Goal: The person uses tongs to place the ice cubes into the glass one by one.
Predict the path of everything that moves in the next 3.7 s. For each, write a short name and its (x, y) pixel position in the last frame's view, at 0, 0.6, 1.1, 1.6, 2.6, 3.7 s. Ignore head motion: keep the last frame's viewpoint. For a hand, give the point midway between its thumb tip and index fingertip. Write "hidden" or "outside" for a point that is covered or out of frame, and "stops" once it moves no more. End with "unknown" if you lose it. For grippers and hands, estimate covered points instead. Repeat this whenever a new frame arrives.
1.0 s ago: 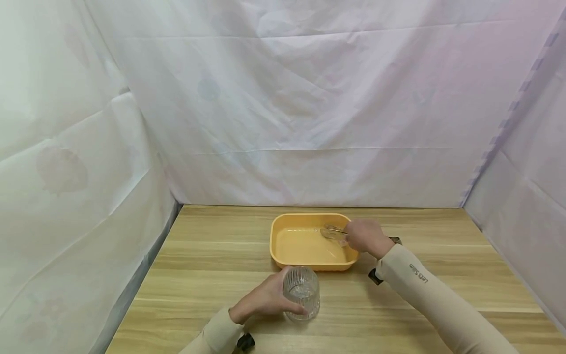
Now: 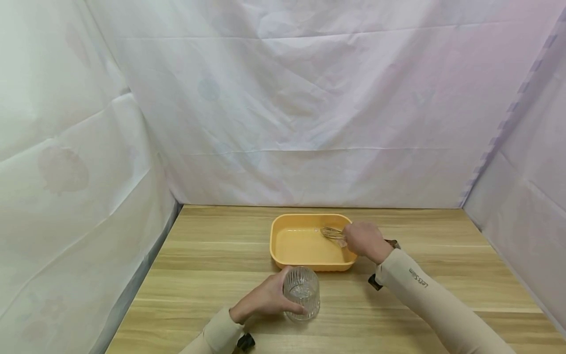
metal tongs: (358, 238) (360, 238) (365, 238) (370, 238) (368, 247) (360, 255)
clear ice cube: (328, 233) (326, 230) (323, 227) (321, 224) (311, 233) (302, 245)
right hand: (352, 243) (349, 242) (349, 242) (352, 241) (348, 251) (341, 262)

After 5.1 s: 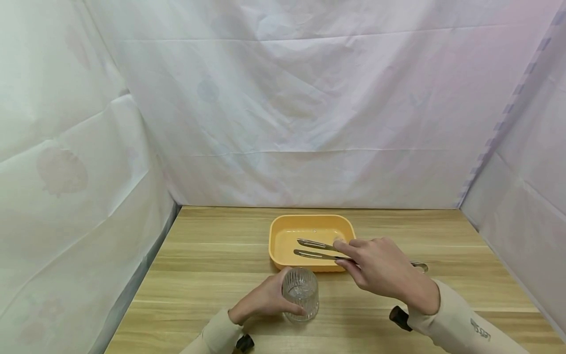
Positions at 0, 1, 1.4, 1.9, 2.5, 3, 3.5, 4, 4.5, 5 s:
metal tongs: (359, 257) (363, 255) (369, 249) (373, 243) (366, 241) (365, 241) (361, 242) (357, 240) stops
clear ice cube: (339, 240) (339, 240) (339, 240) (339, 240) (339, 240) (339, 240) (334, 242) (328, 239) (326, 234) (321, 231)
right hand: (340, 261) (339, 255) (350, 248) (359, 248) (356, 249) (356, 248) (354, 247) (349, 246) (347, 244) (344, 242)

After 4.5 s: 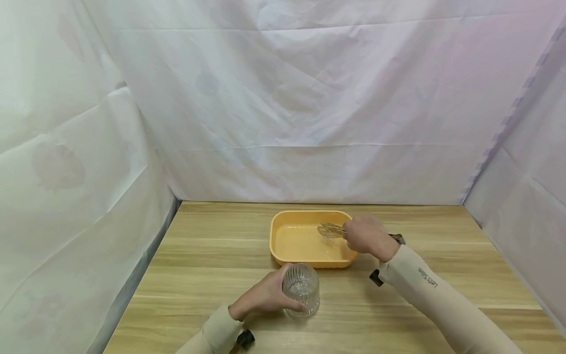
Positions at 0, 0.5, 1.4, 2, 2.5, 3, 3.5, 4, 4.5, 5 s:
metal tongs: (359, 235) (358, 235) (356, 239) (354, 251) (353, 256) (354, 257) (357, 255) (362, 247) (372, 240) (365, 238)
clear ice cube: (327, 231) (323, 229) (311, 232) (302, 246) (299, 252) hidden hidden hidden hidden hidden
right hand: (348, 241) (346, 239) (339, 244) (330, 254) (328, 259) (330, 259) (336, 257) (343, 247) (355, 243) (350, 241)

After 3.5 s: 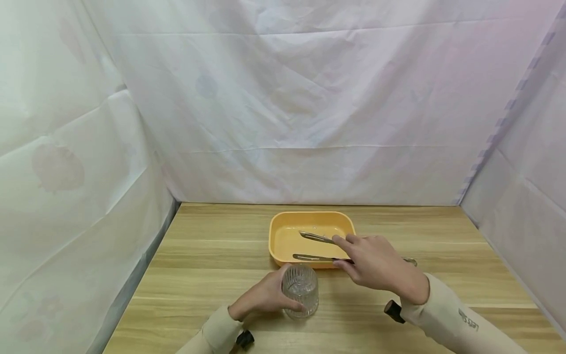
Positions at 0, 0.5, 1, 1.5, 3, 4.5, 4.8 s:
metal tongs: (355, 254) (360, 247) (370, 240) (363, 238) (359, 238) (368, 233) (369, 234)
clear ice cube: (325, 237) (325, 237) (325, 237) (325, 237) (326, 234) (320, 221) (317, 221)
right hand: (334, 257) (342, 247) (354, 243) (348, 241) (352, 242) (350, 234) (351, 236)

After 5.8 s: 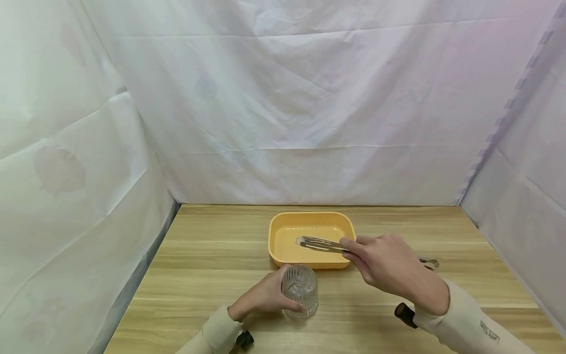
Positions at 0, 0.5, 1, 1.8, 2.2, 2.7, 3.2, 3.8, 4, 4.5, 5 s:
metal tongs: (368, 253) (367, 255) (367, 257) (364, 239) (363, 234) (353, 231) (347, 230) (344, 230) (344, 230) (345, 232) (347, 235)
right hand: (346, 256) (345, 261) (342, 261) (344, 241) (345, 237) (338, 233) (332, 232) (331, 233) (333, 234) (336, 236) (337, 240)

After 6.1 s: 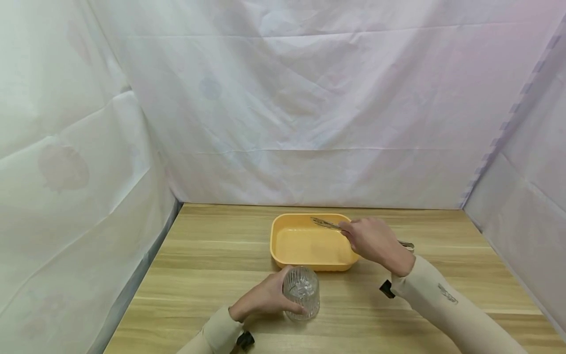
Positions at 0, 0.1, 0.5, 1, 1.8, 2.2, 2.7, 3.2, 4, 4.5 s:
metal tongs: (361, 234) (362, 235) (359, 240) (359, 251) (361, 263) (360, 263) (359, 264) (361, 263) (365, 259) (370, 250)
clear ice cube: (317, 222) (317, 223) (310, 227) (304, 240) (303, 254) (302, 255) hidden hidden hidden hidden
right hand: (342, 235) (343, 237) (342, 244) (341, 256) (339, 268) (338, 270) (339, 269) (339, 265) (344, 256) (358, 245)

